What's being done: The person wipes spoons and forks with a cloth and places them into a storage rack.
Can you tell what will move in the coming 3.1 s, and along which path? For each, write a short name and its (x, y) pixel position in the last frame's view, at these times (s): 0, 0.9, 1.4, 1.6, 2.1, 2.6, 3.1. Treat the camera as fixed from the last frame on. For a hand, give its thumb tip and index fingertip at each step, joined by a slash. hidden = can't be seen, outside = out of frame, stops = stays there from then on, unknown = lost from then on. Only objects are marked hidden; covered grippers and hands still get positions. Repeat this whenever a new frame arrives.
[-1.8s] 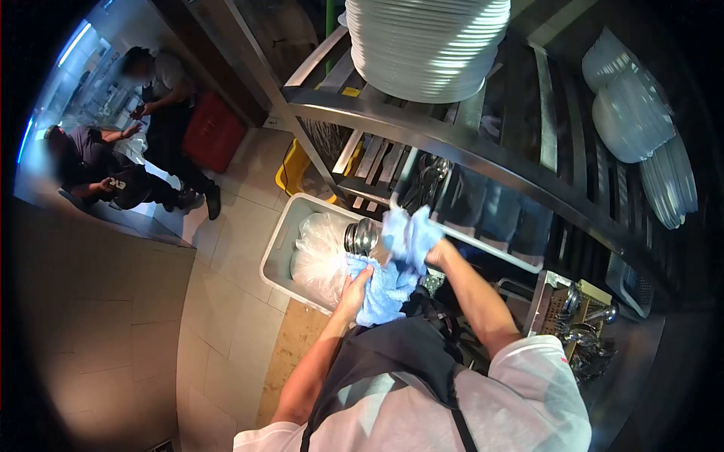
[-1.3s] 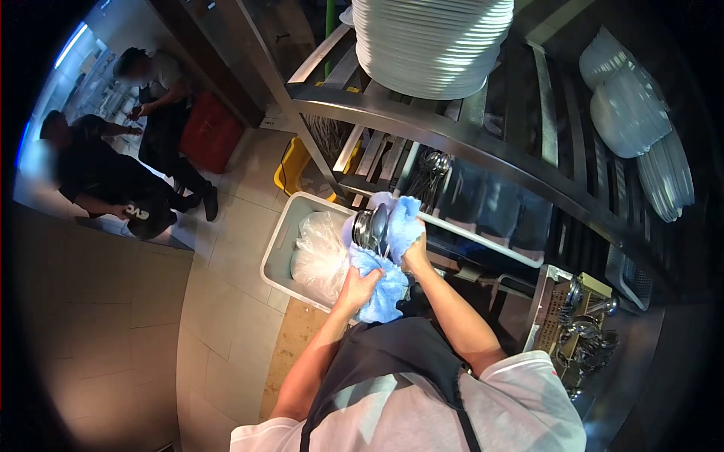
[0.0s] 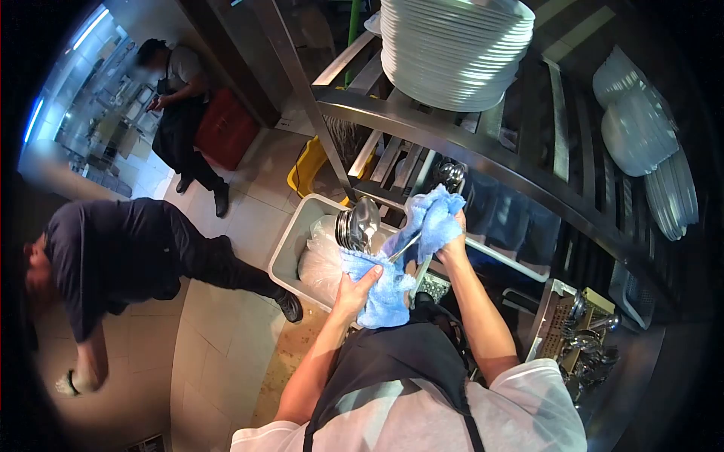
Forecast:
blue cloth: (398, 262) (398, 276) (405, 271) (399, 284) (396, 272) (399, 272) (402, 272)
bunch of metal spoons: (358, 228) (365, 248) (364, 250) (356, 253) (363, 246) (383, 235) (378, 237)
metal spoon: (407, 245) (403, 266) (424, 238) (414, 234) hidden hidden hidden
left hand: (379, 269)/(379, 263) (385, 286)/(380, 277) (387, 291)/(382, 283) (378, 294)/(372, 286) (379, 288)/(376, 278) (394, 276)/(392, 272) (385, 270)/(386, 274)
right hand: (447, 196)/(437, 193) (431, 222)/(424, 219) (450, 203)/(439, 200) (452, 214)/(431, 209) (450, 203)/(431, 208) (426, 231)/(420, 225) (411, 230)/(405, 243)

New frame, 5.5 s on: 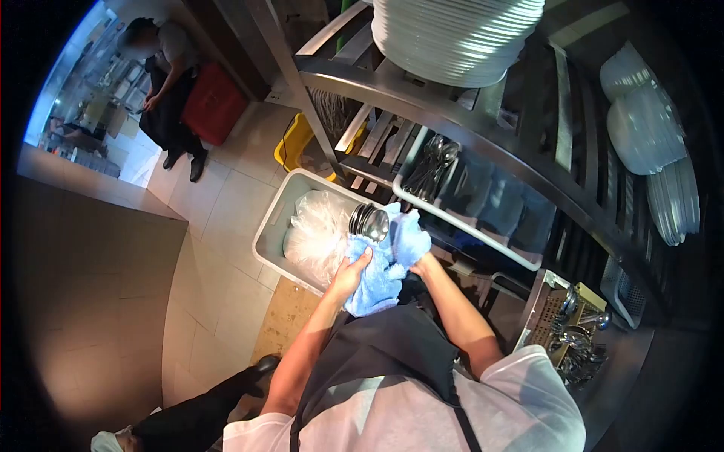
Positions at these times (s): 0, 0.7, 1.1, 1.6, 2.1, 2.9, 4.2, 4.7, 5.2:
blue cloth: (385, 264) (392, 249) (405, 249) (389, 267) (384, 268) (397, 274) (371, 237) (396, 249) (391, 259)
bunch of metal spoons: (369, 223) (341, 225) (368, 233) (347, 236) (348, 219) (325, 234) (323, 211) (378, 214) (395, 215)
metal spoon: hidden (400, 259) (407, 247) (404, 239) (412, 242) hidden hidden hidden hidden
left hand: (371, 252)/(374, 250) (360, 262)/(361, 268) (374, 271)/(374, 270) (368, 272)/(365, 272) (371, 255)/(368, 257) (339, 263)/(339, 261) (352, 240)/(354, 240) (383, 239)/(385, 247) (398, 250)/(399, 247)
right hand: (390, 224)/(388, 223) (430, 201)/(425, 200) (470, 183)/(462, 181) (430, 214)/(420, 207) (415, 235)/(407, 229) (466, 209)/(458, 211) (408, 191)/(398, 192) (418, 198)/(409, 204) (408, 223)/(407, 212)

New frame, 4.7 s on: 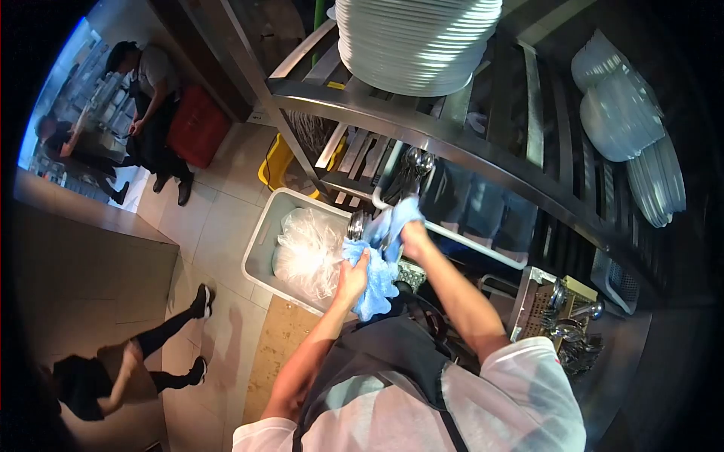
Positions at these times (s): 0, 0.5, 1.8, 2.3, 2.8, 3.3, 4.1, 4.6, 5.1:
blue cloth: (378, 260) (374, 270) (385, 260) (384, 266) (383, 261) (381, 260) (385, 261) (391, 269) (390, 258)
bunch of metal spoons: (358, 227) (374, 227) (370, 227) (376, 232) (360, 219) (369, 218) (375, 227) (387, 231) (362, 220)
metal spoon: hidden hidden hidden (396, 241) (423, 213) (403, 213) hidden hidden hidden
left hand: (364, 251)/(367, 259) (379, 261)/(380, 258) (369, 251)/(371, 251) (381, 262)/(380, 257) (374, 249)/(373, 244) (377, 241)/(378, 248) (383, 255)/(381, 248) (394, 268)/(392, 259) (382, 256)/(378, 253)
right hand: (397, 209)/(388, 215) (388, 234)/(386, 223) (404, 202)/(393, 208) (405, 215)/(403, 208) (424, 215)/(408, 212) (393, 228)/(391, 222) (395, 225)/(393, 215) (418, 228)/(413, 211) (430, 224)/(425, 216)

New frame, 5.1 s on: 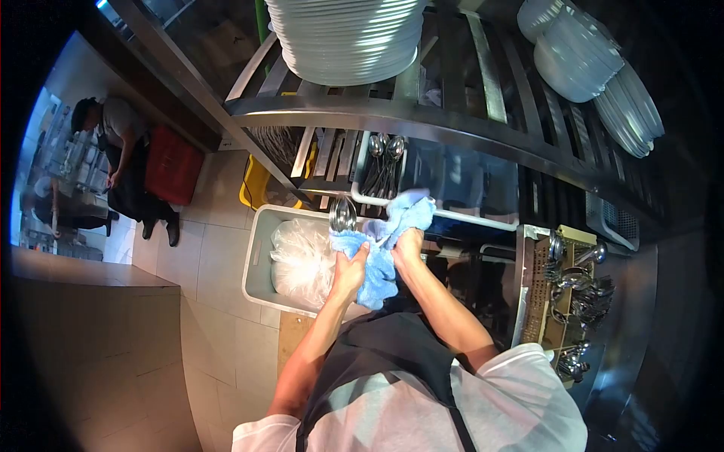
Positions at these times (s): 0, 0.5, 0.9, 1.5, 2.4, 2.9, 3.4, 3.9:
blue cloth: (379, 246) (376, 249) (367, 260) (371, 239) (366, 259) (371, 236) (369, 231) (370, 242)
bunch of metal spoons: (343, 216) (357, 216) (354, 219) (339, 211) (357, 215) (333, 213) (341, 212) (348, 215)
left hand: (369, 246)/(366, 244) (367, 239)/(364, 239) (363, 244)/(365, 247) (358, 236)/(359, 241) (359, 240)/(362, 241) (352, 244)/(356, 246) (358, 242)/(359, 248) (354, 238)/(358, 241)
right hand: (411, 205)/(404, 199) (380, 208)/(378, 209) (369, 223)/(365, 220) (392, 197)/(392, 192) (369, 221)/(364, 221) (394, 188)/(393, 177) (394, 183)/(392, 176) (382, 190)/(374, 195)

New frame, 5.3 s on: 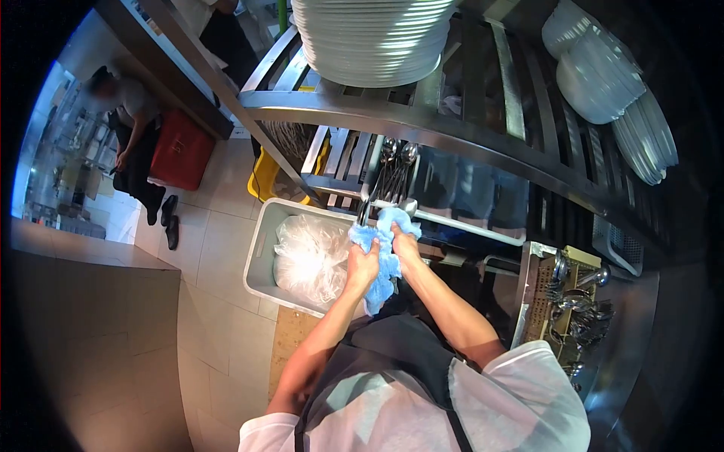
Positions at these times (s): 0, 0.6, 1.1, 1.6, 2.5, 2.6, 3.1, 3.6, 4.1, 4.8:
blue cloth: (382, 251) (378, 261) (385, 247) (389, 251) (380, 238) (379, 240) (381, 247) (376, 260) (372, 270) (363, 242)
bunch of metal spoons: (364, 212) (367, 217) (364, 214) (372, 212) (353, 200) (356, 202) (360, 208) (361, 218) (361, 232) (343, 212)
metal spoon: hidden hidden (395, 213) (401, 226) (389, 222) (392, 225) (391, 231) (402, 202) hidden hidden
left hand: (375, 239)/(375, 238) (372, 240)/(378, 240) (373, 247)/(376, 249) (382, 251)/(382, 249) (363, 244)/(366, 245) (364, 247)/(366, 251) (369, 254)/(370, 256) (362, 249)/(365, 251) (365, 255)/(366, 257) (355, 242)/(356, 243)
right hand: (396, 216)/(389, 222) (379, 217)/(374, 216) (422, 196)/(409, 190) (419, 196)/(413, 193) (428, 179)/(421, 176) (421, 185)/(417, 178) (416, 187)/(408, 186) (386, 217)/(385, 215) (381, 219)/(375, 215) (391, 190)/(386, 186)

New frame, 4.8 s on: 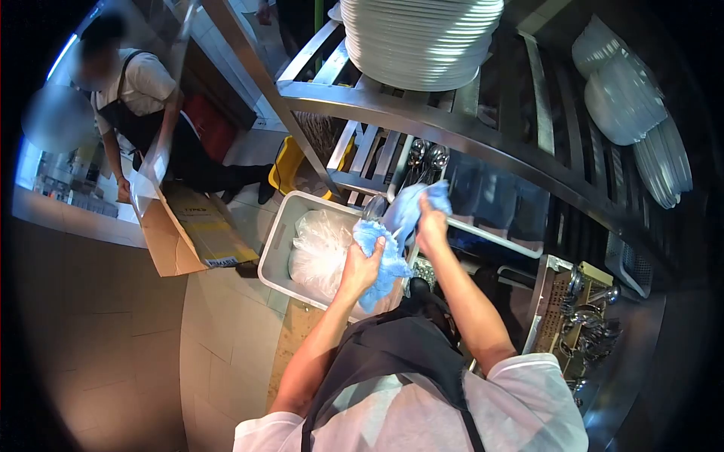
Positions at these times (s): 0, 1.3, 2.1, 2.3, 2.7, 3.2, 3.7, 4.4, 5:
blue cloth: (390, 242) (394, 260) (392, 238) (401, 237) (389, 250) (376, 279) (288, 334) stops
metal spoon: hidden hidden (430, 204) (421, 219) (419, 203) (421, 181) hidden hidden hidden
left hand: (383, 241)/(383, 242) (396, 256)/(399, 254) (387, 247)/(383, 248) (390, 252)/(385, 252) (390, 247)/(388, 249) (335, 282)/(342, 278) (235, 343)/(251, 322) (237, 344)/(255, 323) (238, 339)/(257, 318)
right hand: (421, 193)/(416, 189) (408, 225)/(396, 222) (431, 202)/(426, 198) (439, 188)/(436, 187) (398, 226)/(397, 221) (407, 221)/(403, 224) (410, 177)/(431, 175) (395, 184)/(403, 190) (418, 176)/(420, 182)

